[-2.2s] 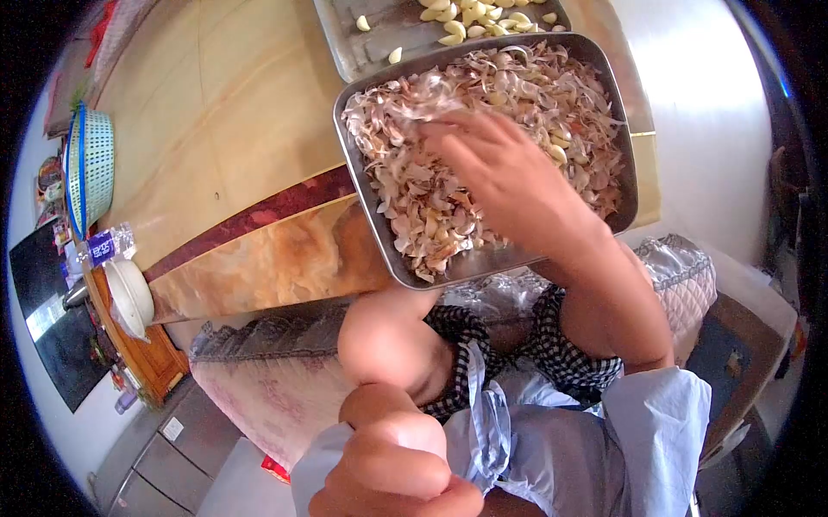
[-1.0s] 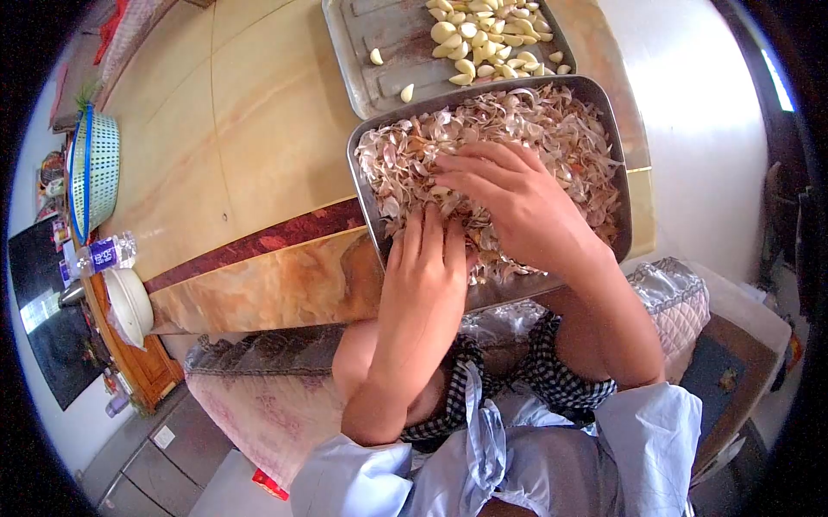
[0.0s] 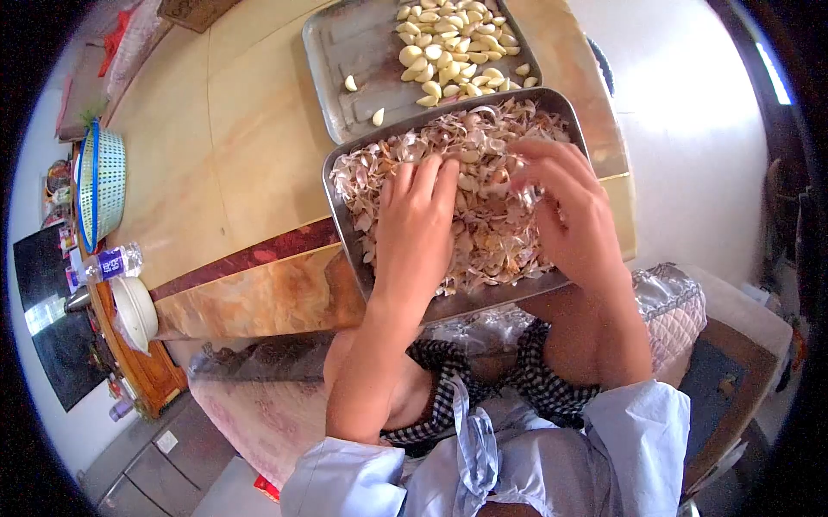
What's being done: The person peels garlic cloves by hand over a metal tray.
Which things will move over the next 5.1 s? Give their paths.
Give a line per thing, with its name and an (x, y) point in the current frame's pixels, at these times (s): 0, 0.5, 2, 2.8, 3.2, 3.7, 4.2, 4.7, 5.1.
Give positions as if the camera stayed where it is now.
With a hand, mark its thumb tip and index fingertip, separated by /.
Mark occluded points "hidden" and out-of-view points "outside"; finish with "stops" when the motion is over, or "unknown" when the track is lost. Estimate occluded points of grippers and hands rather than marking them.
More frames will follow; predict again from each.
garlic clove: hidden hidden (510, 212) (463, 199) (480, 218) hidden hidden hidden hidden
left hand: (434, 201)/(448, 162) (468, 193)/(488, 156) (507, 226)/(506, 192) (451, 189)/(455, 199) (469, 210)/(472, 188) (443, 198)/(440, 182) (449, 205)/(442, 191) (455, 208)/(447, 192) (446, 194)/(441, 172)
right hand: (540, 207)/(518, 185) (491, 257)/(469, 223) (537, 193)/(515, 203) (525, 149)/(515, 129) (494, 227)/(478, 189) (525, 182)/(498, 162) (531, 140)/(518, 120) (501, 149)/(505, 127) (507, 153)/(496, 152)

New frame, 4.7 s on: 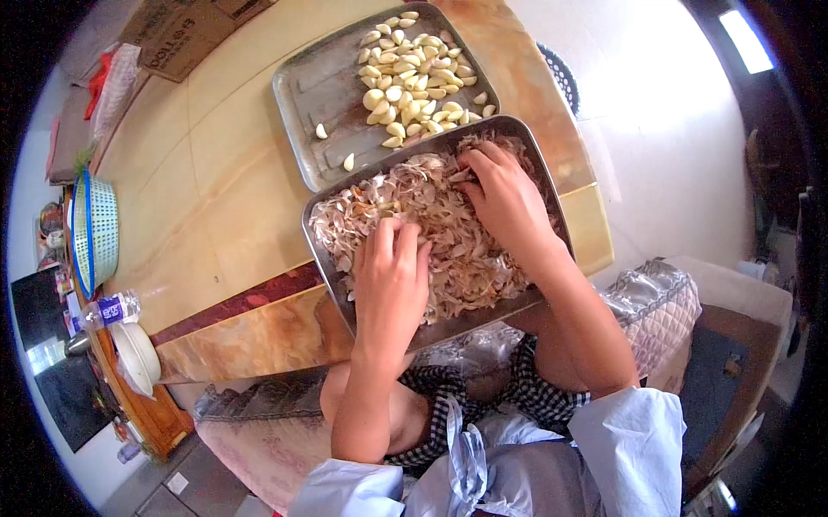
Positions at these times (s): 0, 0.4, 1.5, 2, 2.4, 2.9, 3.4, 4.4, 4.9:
garlic clove: hidden hidden (447, 225) (447, 254) (441, 249) (470, 233) (468, 240) (467, 281) (460, 275)
left hand: (425, 242)/(416, 228) (412, 233)/(404, 213) (443, 233)/(439, 206) (438, 223)/(444, 229) (423, 227)/(426, 225) (429, 226)/(420, 207) (457, 260)/(458, 236) (463, 277)/(452, 269) (452, 268)/(447, 272)
right hand: (465, 179)/(467, 157) (464, 186)/(455, 186) (505, 162)/(419, 184) (474, 225)/(444, 196) (440, 268)/(447, 229) (473, 243)/(473, 230) (474, 240)/(479, 246) (489, 268)/(479, 253) (447, 279)/(457, 260)

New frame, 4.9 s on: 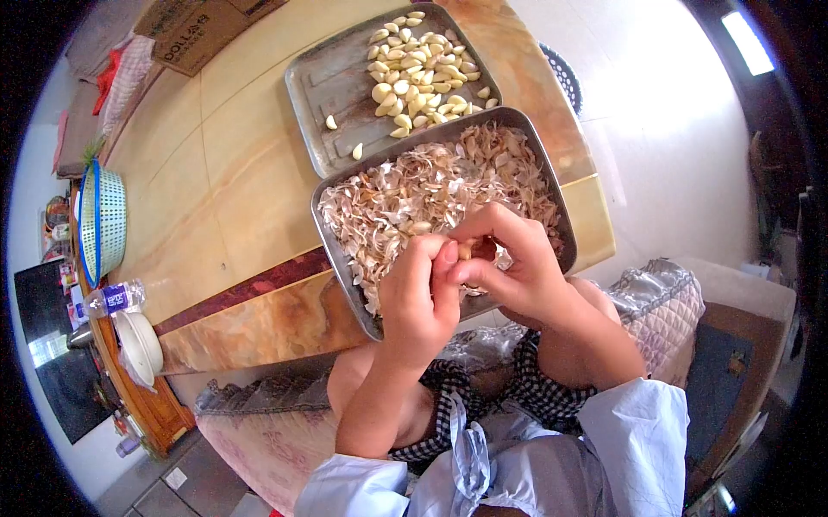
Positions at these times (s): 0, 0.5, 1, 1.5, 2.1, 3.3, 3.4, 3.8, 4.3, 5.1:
garlic clove: (463, 251) (523, 215) (479, 278) (459, 280) (465, 281) (430, 269) (432, 269) (450, 287) (447, 287) (442, 282)
left hand: (456, 244)/(451, 248) (430, 244)/(433, 254) (441, 246)/(442, 217) (471, 287)/(461, 264) (466, 283)/(464, 271) (415, 278)/(442, 247) (428, 284)/(440, 248) (446, 291)/(444, 274) (448, 289)/(447, 282) (442, 294)/(414, 284)
right hand: (451, 253)/(461, 236) (546, 184)/(506, 215) (479, 293)/(472, 248) (469, 282)/(478, 256) (473, 291)/(474, 267) (475, 245)/(472, 225) (472, 259)/(470, 233) (480, 299)/(468, 270) (482, 297)/(457, 254) (457, 286)/(458, 262)

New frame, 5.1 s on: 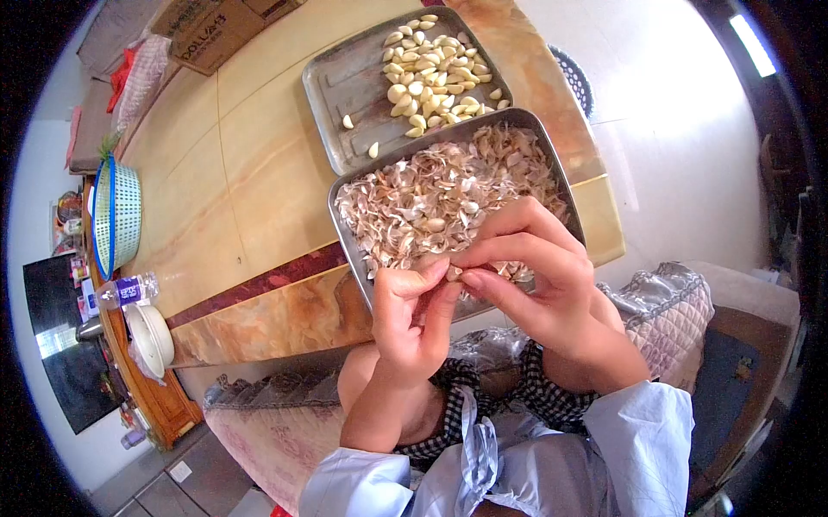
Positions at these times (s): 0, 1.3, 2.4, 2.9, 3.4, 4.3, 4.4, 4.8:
garlic clove: (454, 273) (457, 276) (464, 286) (454, 300) (456, 295) (458, 299) (462, 301) (457, 307)
left hand: (454, 285)/(427, 274) (452, 287)/(441, 280) (450, 289)/(455, 285) (448, 311)/(446, 271) (456, 306)/(434, 281) (440, 298)/(446, 260) (448, 302)/(452, 267) (450, 310)/(448, 277)
right hand: (469, 276)/(470, 253) (470, 284)/(474, 268) (475, 291)/(494, 284) (487, 293)/(486, 282) (473, 300)/(478, 285) (471, 303)/(472, 268) (470, 316)/(474, 277) (464, 320)/(479, 290)

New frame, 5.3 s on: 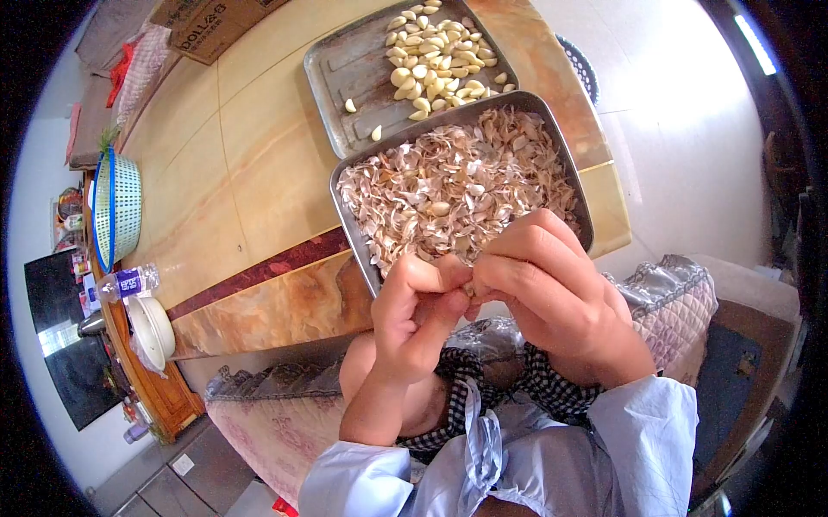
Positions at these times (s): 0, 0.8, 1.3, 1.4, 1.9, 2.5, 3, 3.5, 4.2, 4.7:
garlic clove: (470, 288) (453, 293) (461, 300) (463, 300) (460, 310) (448, 305) (461, 305) (452, 295) (463, 222) (458, 183)
left hand: (463, 294)/(447, 287) (441, 299)/(434, 266) (461, 312)/(435, 284) (466, 313)/(438, 286) (467, 313)/(431, 298) (439, 315)/(438, 279) (466, 315)/(429, 292) (444, 304)/(425, 279) (457, 229)/(441, 207) (428, 204)/(402, 182)
right hand: (496, 304)/(478, 257) (484, 298)/(486, 269) (478, 306)/(483, 279) (477, 307)/(482, 281) (471, 319)/(479, 299) (503, 266)/(517, 254) (477, 314)/(481, 294) (477, 318)/(481, 296) (473, 240)/(458, 200) (503, 137)/(435, 152)

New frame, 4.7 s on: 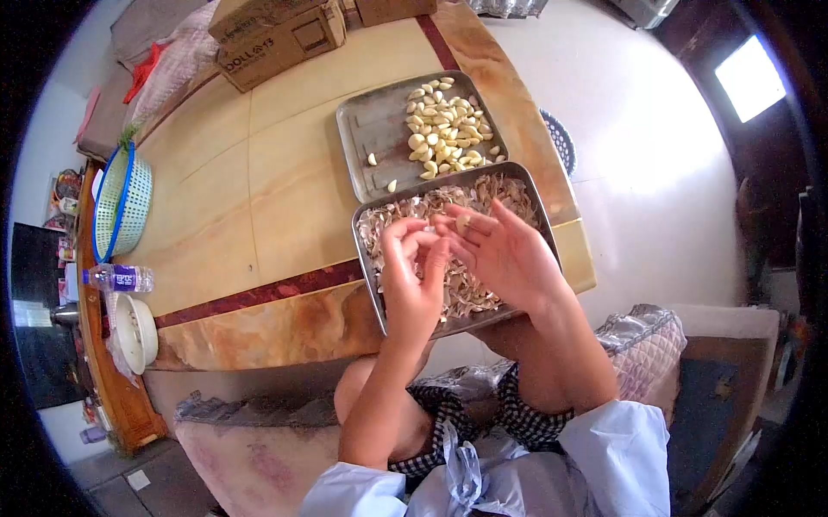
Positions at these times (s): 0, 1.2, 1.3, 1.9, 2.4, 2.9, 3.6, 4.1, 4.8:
garlic clove: hidden hidden hidden hidden hidden hidden (460, 264) (464, 267) (486, 275)
left hand: (442, 235)/(424, 219) (439, 268)/(451, 251) (438, 265)/(448, 249) (452, 275)/(466, 262) (462, 276)/(470, 266) (434, 257)/(437, 247) (444, 280)/(460, 263) (439, 277)/(453, 264) (467, 291)/(477, 280)
right hand: (496, 192)/(448, 200) (506, 240)/(486, 225) (501, 241)/(485, 229) (515, 252)/(500, 245) (505, 265)/(495, 262) (518, 260)/(506, 259) (499, 272)/(487, 258) (502, 279)/(485, 272) (509, 289)/(502, 273)

